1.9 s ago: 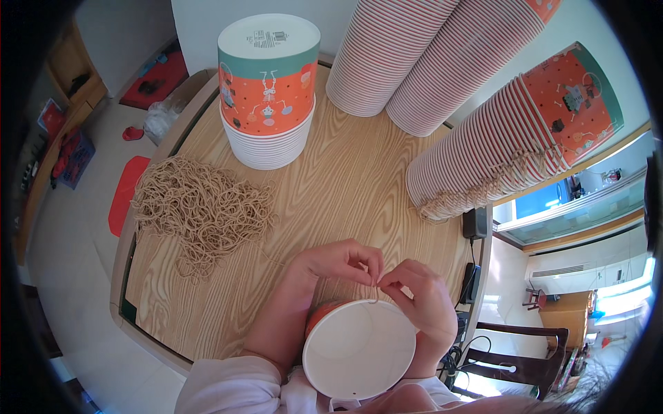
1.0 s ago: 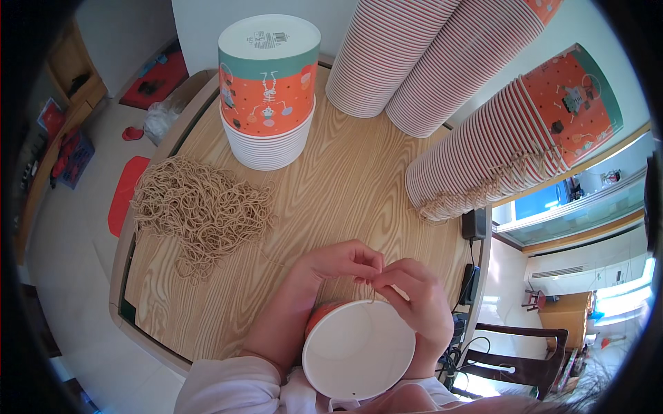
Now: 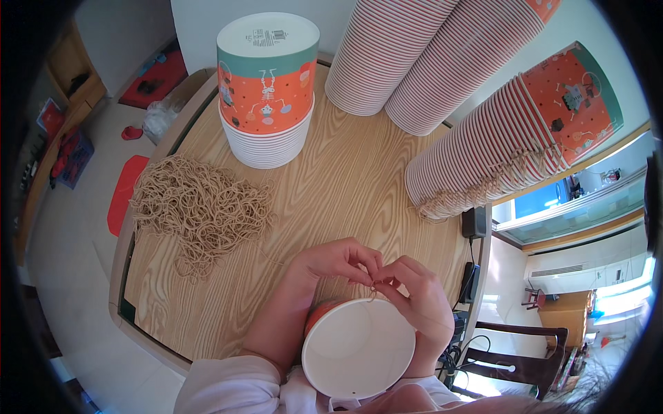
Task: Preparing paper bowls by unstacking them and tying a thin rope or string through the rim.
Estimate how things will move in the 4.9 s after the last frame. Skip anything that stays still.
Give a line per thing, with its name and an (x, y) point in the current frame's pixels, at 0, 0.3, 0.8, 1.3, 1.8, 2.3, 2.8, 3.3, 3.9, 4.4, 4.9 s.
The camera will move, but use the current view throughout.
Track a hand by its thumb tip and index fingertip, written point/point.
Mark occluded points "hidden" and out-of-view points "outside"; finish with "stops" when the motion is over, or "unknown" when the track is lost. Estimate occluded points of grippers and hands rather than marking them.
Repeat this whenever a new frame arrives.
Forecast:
left hand: (368, 283)/(374, 284) (371, 282)/(374, 284) (369, 269)/(370, 269) (354, 270)/(358, 264) (355, 280)/(361, 280) (357, 279)/(360, 278) (352, 283)/(361, 276) (357, 281)/(362, 279) (357, 283)/(364, 280) (357, 277)/(364, 274) (359, 285)/(366, 281)
right hand: (383, 287)/(382, 278) (380, 287)/(385, 274) (375, 257)/(380, 240) (400, 268)/(398, 261) (382, 279)/(377, 275) (406, 315)/(371, 292) (406, 313)/(369, 300) (403, 314)/(370, 304) (382, 319)/(374, 306) (406, 313)/(376, 301) (393, 287)/(387, 276)

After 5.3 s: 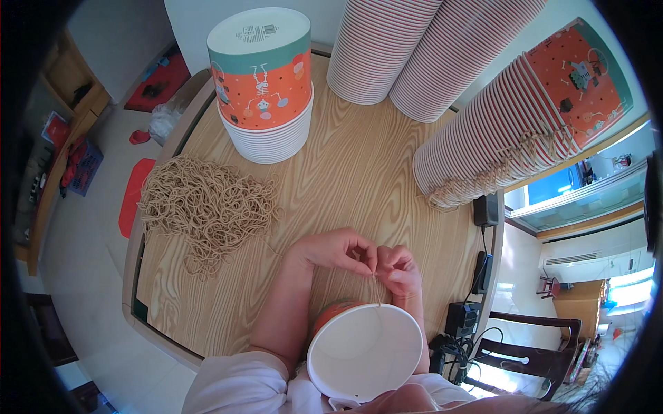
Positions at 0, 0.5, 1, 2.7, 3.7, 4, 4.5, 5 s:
orange paper bowl with white interior: (365, 352) (364, 343) (365, 342) (362, 348) (360, 353) (361, 354) (382, 285) (361, 399)
thin tan string: (376, 287) (377, 280) (380, 283) (379, 295) (378, 290) (376, 270) (280, 328) (322, 410)
left hand: (365, 277)/(370, 274) (371, 269)/(371, 266) (368, 267)/(370, 265) (367, 293)/(376, 290) (375, 275)/(379, 273) (372, 256)/(380, 250) (279, 313)/(314, 290) (338, 401)/(345, 388)
right hand: (390, 278)/(390, 262) (371, 278)/(374, 267) (373, 284)/(374, 274) (383, 296)/(377, 284) (390, 304)/(383, 292) (393, 312)/(395, 294) (424, 309)/(423, 305) (372, 411)/(381, 401)

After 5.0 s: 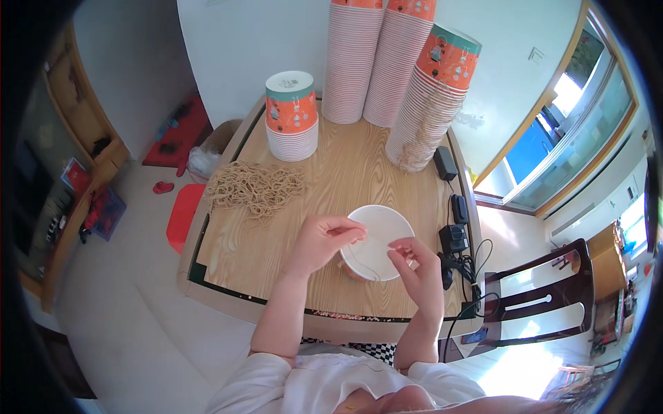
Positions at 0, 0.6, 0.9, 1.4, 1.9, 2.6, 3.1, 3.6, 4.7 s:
orange paper bowl with white interior: (376, 244) (375, 247) (365, 251) (364, 258) (362, 257) stops
thin tan string: (352, 255) (349, 258) (344, 266) (356, 261) (368, 263) (352, 269) (352, 269) (356, 264) (346, 272)
left hand: (359, 232)/(362, 226) (360, 240)/(354, 239) (348, 238)/(343, 236) (378, 241)/(380, 234) (379, 235)/(377, 234) (366, 229)/(363, 229) (369, 228)/(365, 230) (375, 228)/(373, 229) (371, 227)/(367, 226)
right hand: (388, 255)/(391, 247) (406, 228)/(403, 228) (388, 243)/(391, 242) (387, 239)/(387, 238) (387, 232)/(388, 231) (386, 234)/(386, 227) (386, 234)/(386, 227) (383, 231)/(385, 218) (384, 222)/(384, 220)

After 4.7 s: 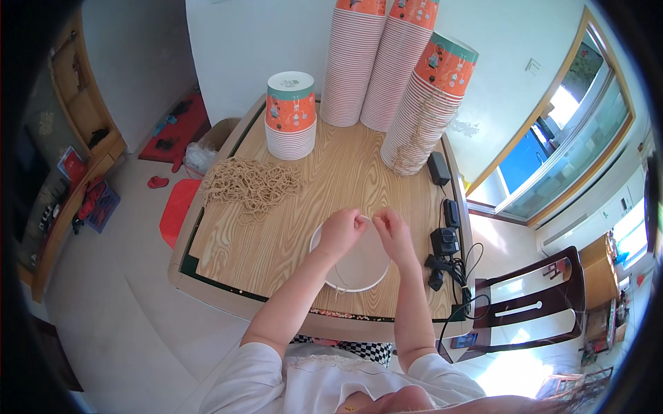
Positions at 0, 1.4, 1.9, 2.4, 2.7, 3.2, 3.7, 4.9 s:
orange paper bowl with white interior: (350, 254) (350, 253) (349, 249) (363, 253) (366, 253) (368, 236) (365, 238) (369, 232)
thin tan string: (339, 269) (337, 272) (337, 269) (344, 249) (346, 246) (362, 224) stops
left hand: (364, 225)/(360, 224) (360, 222)/(356, 223) (356, 215)/(354, 215) (357, 213)/(354, 210) (355, 211)/(356, 209) (358, 204)/(359, 201) (360, 208)/(365, 205) (369, 200)/(373, 200)
right hand: (378, 220)/(378, 218) (373, 217)/(365, 220) (370, 212)/(366, 215) (367, 204)/(365, 208) (366, 201)/(364, 204) (367, 189)/(368, 193) (369, 188)/(371, 192) (373, 189)/(363, 181)

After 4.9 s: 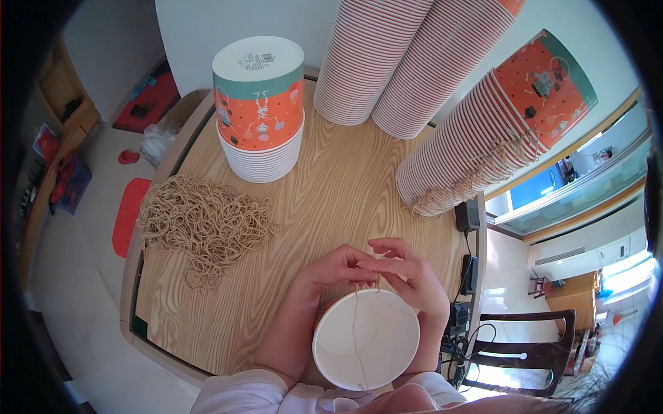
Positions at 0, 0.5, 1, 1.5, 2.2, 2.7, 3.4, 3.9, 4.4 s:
right hand: (383, 271)/(371, 262) (385, 271)/(390, 268) (388, 265)/(392, 263) (384, 269)/(386, 265) (378, 283)/(379, 278) (375, 282)/(376, 274) (373, 288)/(374, 280) (376, 285)/(378, 277) (373, 286)/(378, 273)

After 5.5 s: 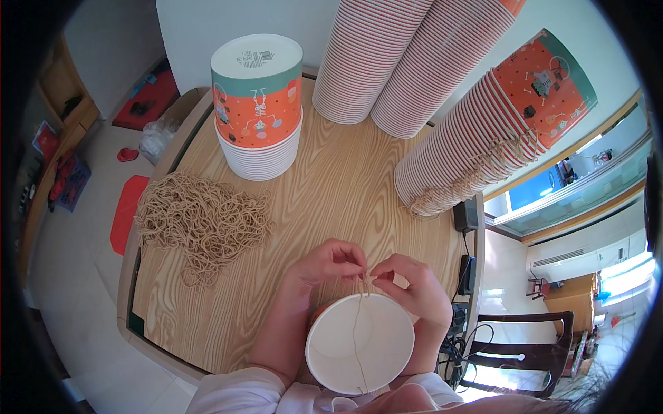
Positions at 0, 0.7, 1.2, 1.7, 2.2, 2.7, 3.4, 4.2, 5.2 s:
thin tan string: (357, 316) (359, 317) (360, 316) (361, 318) (359, 324) (365, 318) (365, 319) (362, 318) (382, 318)
left hand: (359, 271)/(363, 270) (348, 277)/(350, 275) (362, 267)/(364, 266) (362, 273)/(364, 269) (365, 297)/(368, 291) (360, 276)/(361, 272) (358, 275)/(360, 270) (360, 275)/(359, 267) (370, 298)/(384, 294)
right hand: (379, 283)/(378, 275) (379, 293)/(372, 293) (367, 286)/(369, 273) (366, 288)/(369, 279) (380, 300)/(376, 287) (400, 290)/(373, 277) (399, 299)/(372, 299) (403, 303)/(372, 290) (414, 294)/(385, 272)

